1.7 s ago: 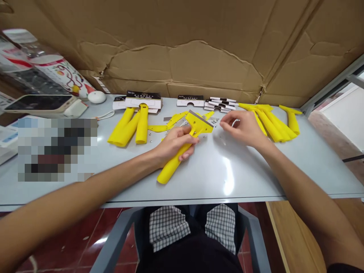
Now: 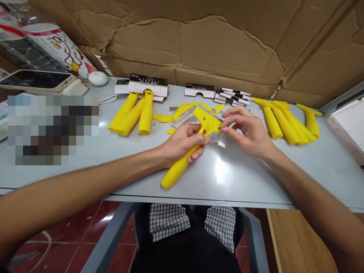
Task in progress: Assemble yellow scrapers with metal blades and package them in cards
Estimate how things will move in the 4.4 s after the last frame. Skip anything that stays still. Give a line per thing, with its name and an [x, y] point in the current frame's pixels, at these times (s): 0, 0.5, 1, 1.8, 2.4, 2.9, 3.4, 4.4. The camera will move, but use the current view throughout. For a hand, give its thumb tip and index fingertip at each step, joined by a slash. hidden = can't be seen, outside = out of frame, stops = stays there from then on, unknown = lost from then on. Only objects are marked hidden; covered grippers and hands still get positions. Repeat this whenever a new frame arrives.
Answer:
small screwdriver with purple and red handle: hidden hidden hidden hidden hidden hidden [253, 127] [239, 124]
tiny silver screw: hidden hidden [226, 124] [216, 124] [217, 125] [217, 125] [214, 122] [213, 121]
left hand: [213, 141]/[203, 142] [212, 140]/[205, 138] [214, 142]/[205, 138] [212, 138]/[205, 138] [212, 138]/[206, 138] [212, 140]/[206, 139] [210, 135]/[203, 137] [210, 134]/[202, 135]
right hand: [221, 129]/[221, 131] [229, 121]/[228, 124] [230, 124]/[226, 126] [218, 126]/[217, 125] [217, 126]/[218, 127] [218, 123]/[220, 125] [247, 124]/[251, 119] [239, 127]/[233, 128]

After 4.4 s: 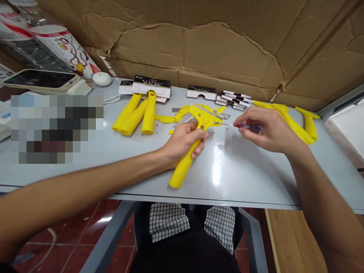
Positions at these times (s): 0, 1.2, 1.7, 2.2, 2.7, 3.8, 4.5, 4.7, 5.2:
right hand: [240, 129]/[234, 130] [239, 125]/[244, 127] [238, 124]/[245, 126] [243, 127]/[248, 124] [242, 125]/[247, 125] [249, 123]/[237, 123] [246, 131]/[237, 126] [242, 129]/[240, 125] [245, 132]/[246, 128]

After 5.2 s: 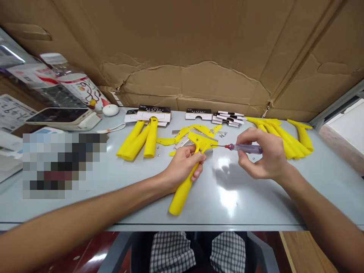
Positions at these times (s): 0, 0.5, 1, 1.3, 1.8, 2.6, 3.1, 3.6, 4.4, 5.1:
right hand: [240, 150]/[239, 148] [234, 141]/[244, 147] [236, 147]/[238, 152] [238, 145]/[234, 151] [233, 147]/[238, 146] [232, 142]/[241, 147] [233, 142]/[237, 145] [232, 141]/[241, 146] [235, 144]/[239, 147] [233, 147]/[236, 146]

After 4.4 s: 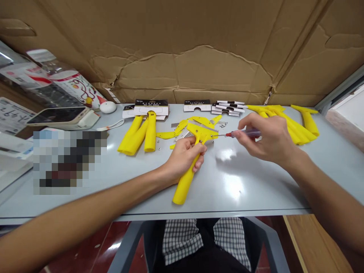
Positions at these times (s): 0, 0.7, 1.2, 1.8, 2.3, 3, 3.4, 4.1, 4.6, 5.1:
yellow scraper with metal blade: [192, 161] [191, 159] [192, 160] [191, 160] [191, 160] [191, 160] [191, 160] [192, 160] [192, 158] [199, 155]
small screwdriver with purple and red handle: [235, 134] [233, 132] [235, 133] [235, 134] [236, 134] [234, 133] [236, 134] [235, 131] [239, 127] [241, 128]
left hand: [209, 148]/[201, 152] [207, 148]/[199, 150] [208, 148]/[200, 151] [208, 148]/[201, 151] [208, 147]/[200, 151] [208, 148]/[200, 151] [209, 148]/[201, 151] [210, 150]/[201, 151] [207, 144]/[202, 150] [207, 133]/[204, 127]
right hand: [235, 133]/[240, 135] [234, 136]/[237, 135] [237, 130]/[242, 135] [234, 132]/[239, 132] [232, 131]/[243, 133] [234, 133]/[238, 132] [230, 132]/[240, 133] [233, 131]/[237, 131] [241, 131]/[237, 130] [242, 129]/[242, 128]

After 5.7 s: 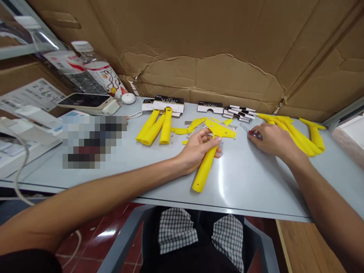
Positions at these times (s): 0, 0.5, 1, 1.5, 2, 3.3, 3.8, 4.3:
left hand: [227, 140]/[218, 135] [227, 141]/[219, 136] [225, 138]/[217, 136] [227, 139]/[218, 136] [226, 143]/[219, 136] [233, 153]/[221, 142] [230, 148]/[224, 140] [227, 151]/[220, 129]
right hand: [250, 136]/[252, 134] [250, 136]/[252, 134] [246, 135]/[240, 135] [238, 140]/[234, 142] [241, 140]/[236, 142] [227, 146]/[232, 137] [230, 141]/[231, 136] [228, 143]/[228, 143]

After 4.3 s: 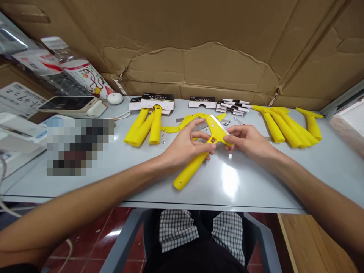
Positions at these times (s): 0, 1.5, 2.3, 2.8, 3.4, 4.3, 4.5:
yellow scraper with metal blade: [202, 153] [197, 140] [194, 146] [200, 158] stops
tiny silver screw: hidden hidden [226, 130] [225, 135] [219, 139] stops
left hand: [218, 148]/[212, 124] [207, 128]/[204, 119] [215, 134]/[204, 127] [219, 145]/[210, 140] [222, 150]/[212, 143] stops
right hand: [220, 139]/[220, 139] [228, 129]/[222, 131] [233, 131]/[226, 132] [228, 133]/[227, 138] [221, 137]/[221, 142] [221, 136]/[220, 140] [220, 136]/[221, 138]

